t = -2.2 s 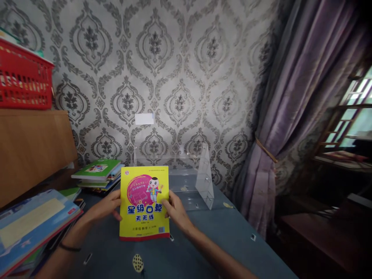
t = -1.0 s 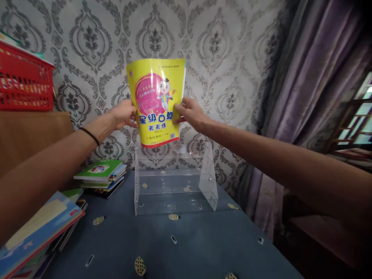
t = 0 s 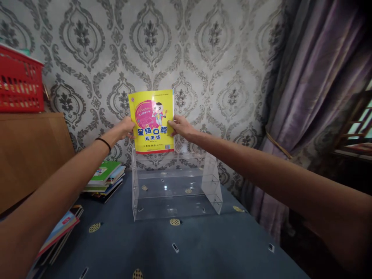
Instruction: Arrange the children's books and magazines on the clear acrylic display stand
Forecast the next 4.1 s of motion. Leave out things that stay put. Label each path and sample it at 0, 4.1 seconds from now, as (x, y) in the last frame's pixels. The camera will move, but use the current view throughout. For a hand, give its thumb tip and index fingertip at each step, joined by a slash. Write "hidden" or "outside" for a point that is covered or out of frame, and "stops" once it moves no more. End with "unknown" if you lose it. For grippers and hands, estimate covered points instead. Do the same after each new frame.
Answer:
yellow math workbook: (153, 122) (154, 131)
left hand: (142, 127)/(141, 125) (141, 146)/(145, 139)
right hand: (167, 121)/(166, 121) (170, 149)/(165, 146)

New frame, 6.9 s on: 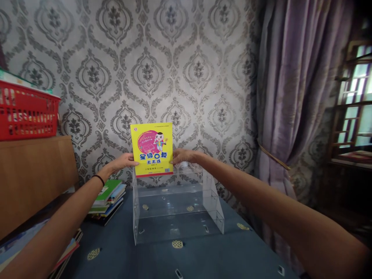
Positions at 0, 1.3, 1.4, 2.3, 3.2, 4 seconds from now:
blue fairy tale book: (23, 242) (23, 242) (23, 242) (4, 267) outside outside
left hand: (141, 165)/(144, 160) (118, 221)/(121, 220) (116, 233)/(120, 233) (68, 262)/(59, 238) outside/(12, 277) outside

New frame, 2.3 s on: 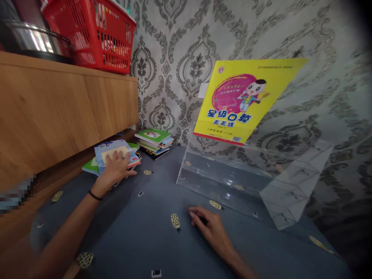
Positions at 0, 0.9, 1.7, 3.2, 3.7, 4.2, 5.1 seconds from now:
blue fairy tale book: (116, 153) (114, 161) (112, 160) (146, 199) (185, 236) (206, 239) (196, 239)
left hand: (136, 170)/(131, 154) (109, 185)/(113, 162) (105, 182)/(114, 166) (115, 183)/(118, 165) (192, 241)/(198, 220) (167, 202)/(168, 190) (165, 201)/(169, 192)
right hand: (190, 211)/(185, 212) (189, 212)/(185, 212) (187, 211)/(183, 212) (169, 208)/(165, 203) (193, 243)/(189, 236) (217, 261)/outside (195, 221)/(198, 205)

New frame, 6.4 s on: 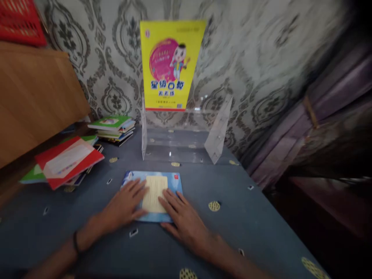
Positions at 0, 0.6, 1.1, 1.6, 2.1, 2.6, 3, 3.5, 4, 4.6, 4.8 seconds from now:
blue fairy tale book: (152, 195) (152, 187) (146, 181) (143, 185) (150, 201) stops
left hand: (144, 210)/(149, 189) (146, 203)/(150, 201) (134, 178)/(126, 193) (125, 170)/(128, 178) (129, 175)/(135, 174) (128, 177)/(135, 168) (129, 175)/(136, 169) (139, 173)/(146, 168) (136, 176)/(144, 169) (133, 175)/(139, 169) (133, 174)/(139, 169)
right hand: (161, 224)/(157, 200) (163, 206)/(165, 202) (174, 178)/(178, 180) (159, 179)/(155, 181) (169, 185)/(174, 195) (129, 188)/(128, 176) (148, 180)/(148, 169) (157, 178)/(157, 168) (157, 178)/(157, 168) (164, 179)/(163, 171) (167, 188)/(163, 178)

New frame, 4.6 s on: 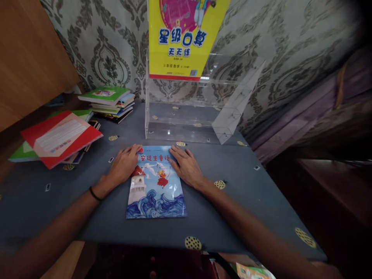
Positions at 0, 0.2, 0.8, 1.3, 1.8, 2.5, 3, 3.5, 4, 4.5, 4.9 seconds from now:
left hand: (137, 155)/(142, 149) (137, 154)/(142, 148) (135, 153)/(142, 147) (134, 152)/(140, 146) (135, 152)/(140, 146) (154, 154)/(161, 149) (153, 154)/(160, 149) (153, 154)/(160, 150) (153, 154)/(160, 150) (151, 152)/(156, 148) (134, 161)/(135, 153)
right hand: (170, 159)/(168, 150) (174, 168)/(168, 157) (176, 208)/(172, 182) (125, 221)/(120, 196) (152, 162)/(152, 150) (166, 166)/(160, 156) (184, 224)/(170, 205) (103, 259)/(111, 215) (164, 236)/(165, 204) (170, 235)/(171, 208) (168, 235)/(166, 209)

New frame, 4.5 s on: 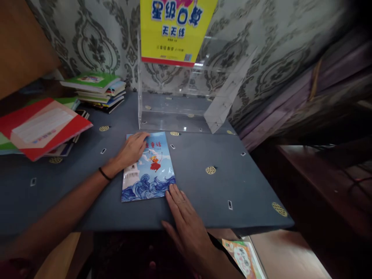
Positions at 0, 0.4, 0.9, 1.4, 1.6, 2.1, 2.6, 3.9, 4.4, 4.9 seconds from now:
left hand: (145, 141)/(151, 138) (128, 151)/(129, 143) (126, 152)/(127, 141) (129, 157)/(129, 144) (130, 160)/(132, 143) (132, 160)/(132, 146) (135, 154)/(138, 145) (127, 147)/(134, 140) (130, 150)/(133, 142) (136, 150)/(134, 150)
right hand: (166, 218)/(167, 193) (165, 218)/(163, 194) (163, 217)/(161, 195) (143, 177)/(136, 167) (137, 155)/(127, 144) (146, 146)/(144, 134) (159, 150)/(156, 137) (142, 201)/(136, 180) (156, 179)/(155, 160) (158, 178)/(160, 155)

